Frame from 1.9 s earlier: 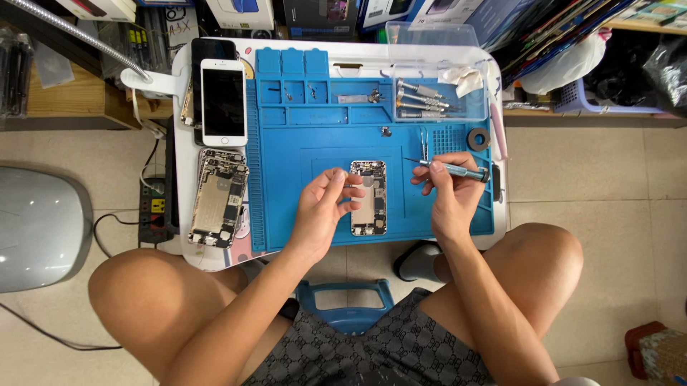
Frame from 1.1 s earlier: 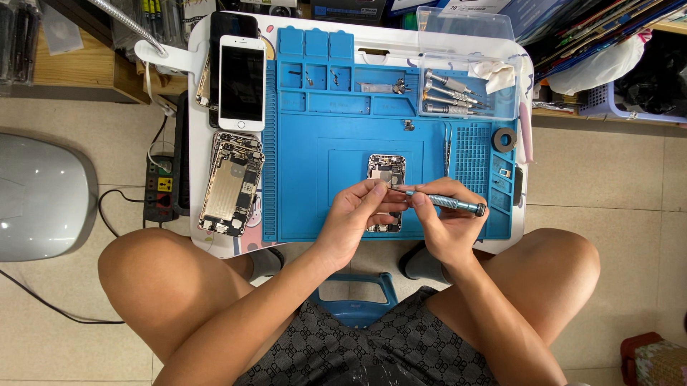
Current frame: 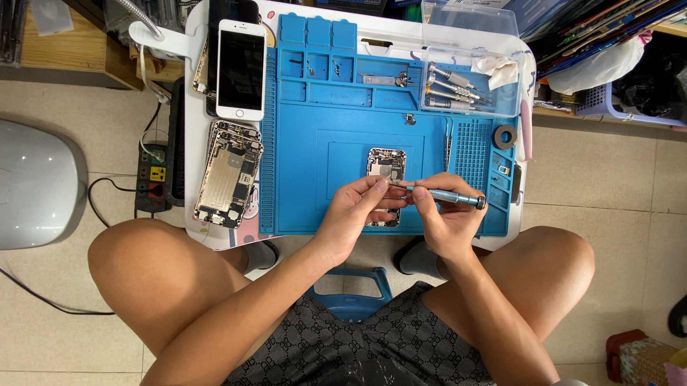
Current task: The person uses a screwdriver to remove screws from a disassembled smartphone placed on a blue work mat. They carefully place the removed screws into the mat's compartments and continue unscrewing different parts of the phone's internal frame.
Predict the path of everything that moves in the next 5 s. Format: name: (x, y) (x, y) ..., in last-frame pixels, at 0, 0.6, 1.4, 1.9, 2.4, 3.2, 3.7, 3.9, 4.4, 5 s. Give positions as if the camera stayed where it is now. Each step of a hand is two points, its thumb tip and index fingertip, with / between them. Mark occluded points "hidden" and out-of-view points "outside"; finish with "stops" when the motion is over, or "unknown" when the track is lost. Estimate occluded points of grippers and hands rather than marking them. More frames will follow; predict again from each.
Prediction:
blue metal precision screwdriver: (442, 195) (438, 189) (406, 144) (401, 144) (397, 145) (397, 142) (397, 141) (404, 147) (394, 143) (388, 137)
left hand: (387, 181)/(397, 184) (376, 174)/(391, 177) (394, 207)/(377, 160) (392, 208)/(373, 163) (391, 209)/(372, 165) (393, 207)/(371, 161) (393, 205)/(375, 157) stops
right hand: (420, 186)/(422, 185) (414, 182)/(414, 181) (385, 139)/(390, 147) (380, 140)/(387, 147) (374, 140)/(381, 146) (386, 138)/(385, 127) (386, 132)/(389, 130) (392, 143)/(396, 137) (385, 140)/(385, 135) (383, 127)/(386, 128)

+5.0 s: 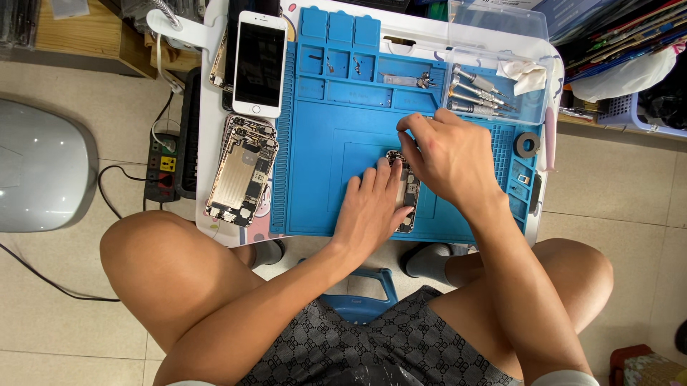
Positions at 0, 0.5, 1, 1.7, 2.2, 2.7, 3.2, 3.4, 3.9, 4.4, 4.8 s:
blue metal precision screwdriver: (411, 143) (409, 146) (413, 142) (416, 158) (414, 153) (411, 138) stops
right hand: (406, 132)/(410, 133) (406, 146)/(407, 136) (410, 142)/(412, 137) (418, 160)/(414, 152) (415, 153)/(416, 150) (405, 131)/(407, 129) (407, 128)/(405, 122) (411, 132)/(405, 126) (410, 133)/(411, 133) (405, 136)/(407, 130) (405, 136)/(409, 136)

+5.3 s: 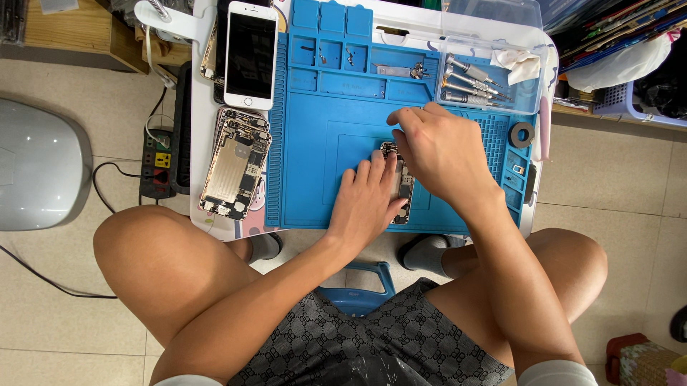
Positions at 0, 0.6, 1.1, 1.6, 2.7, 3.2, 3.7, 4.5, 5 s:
blue metal precision screwdriver: (399, 130) (402, 128) (402, 129) (400, 131) hidden (450, 141) (468, 143) (515, 128) (518, 125)
left hand: (407, 202)/(393, 156) (406, 201)/(392, 155) (406, 203)/(393, 156) (406, 203)/(391, 157) (407, 201)/(392, 156) (402, 203)/(391, 157) (414, 200)/(387, 149) (362, 146)/(358, 145) (344, 133)/(343, 133)
right hand: (397, 129)/(400, 128) (400, 127)/(403, 124) (402, 131)/(398, 122) (401, 133)/(400, 127) (402, 136)/(408, 140) (451, 134)/(444, 130) (470, 133)/(463, 133) (508, 124)/(511, 123) (546, 112)/(520, 118)

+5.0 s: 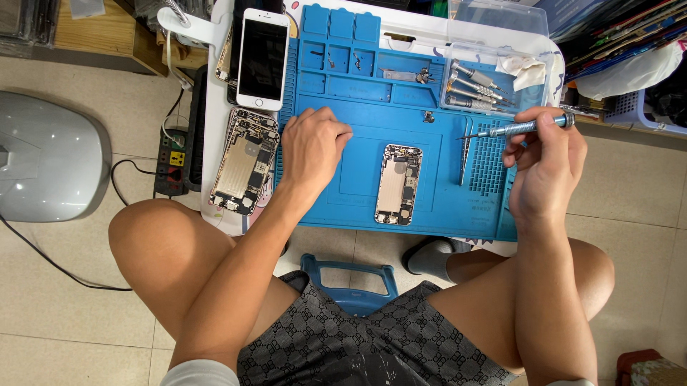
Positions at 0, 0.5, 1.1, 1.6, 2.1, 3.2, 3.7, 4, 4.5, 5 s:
blue metal precision screwdriver: (517, 129) (509, 130) (499, 132) (502, 122) (484, 152) (440, 147) (420, 145) (417, 146) (439, 138) (455, 174)
left hand: (350, 135)/(349, 134) (328, 133)/(339, 140) (334, 134)/(347, 144) (360, 136)/(360, 146) (383, 147)/(392, 155) (355, 125)/(363, 131) (356, 128)/(368, 134) (359, 131)/(372, 136) (367, 137)/(379, 142) (385, 154)/(398, 159)
right hand: (545, 117)/(520, 123) (534, 117)/(510, 125) (521, 120)/(496, 128) (543, 117)/(509, 116) (478, 144)/(463, 145) (417, 141)/(421, 143) (401, 141)/(403, 143) (399, 142)/(401, 143) (417, 133)/(415, 133) (423, 163)/(428, 165)

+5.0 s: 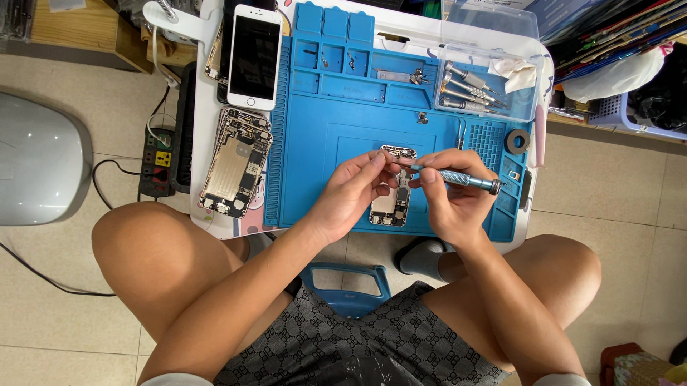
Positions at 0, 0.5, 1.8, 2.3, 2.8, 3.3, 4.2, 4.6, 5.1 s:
blue metal precision screwdriver: (453, 177) (432, 186) (452, 161) (419, 142) (410, 142) (408, 142) (404, 142) (405, 128) (416, 132)
left hand: (380, 156)/(394, 161) (378, 158)/(392, 162) (386, 169)/(387, 164) (399, 203)/(385, 161) (398, 201)/(382, 158) stops
right hand: (421, 166)/(425, 167) (400, 172)/(404, 172) (428, 150)/(429, 151) (398, 136)/(402, 143) (392, 136)/(396, 142) (391, 137)/(393, 142) (388, 140)/(391, 143) (386, 134)/(412, 106) (406, 126)/(401, 123)

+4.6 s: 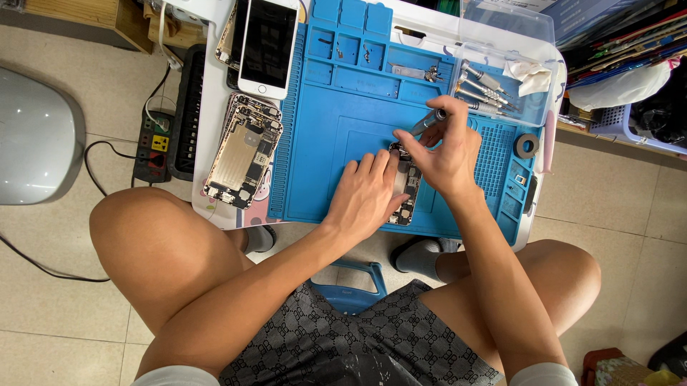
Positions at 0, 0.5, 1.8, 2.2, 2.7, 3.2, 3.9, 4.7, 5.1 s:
blue metal precision screwdriver: (422, 125) (434, 130) (419, 132) (419, 133) (418, 138) (418, 136) (437, 144) (429, 145) (480, 144)
right hand: (401, 131)/(431, 103) (424, 123)/(420, 120) (414, 127)/(414, 125) (416, 131)/(416, 130) (416, 140)/(411, 128) (412, 137)/(414, 135) (422, 139)/(443, 149) (424, 149)/(427, 141) (476, 146)/(483, 140)

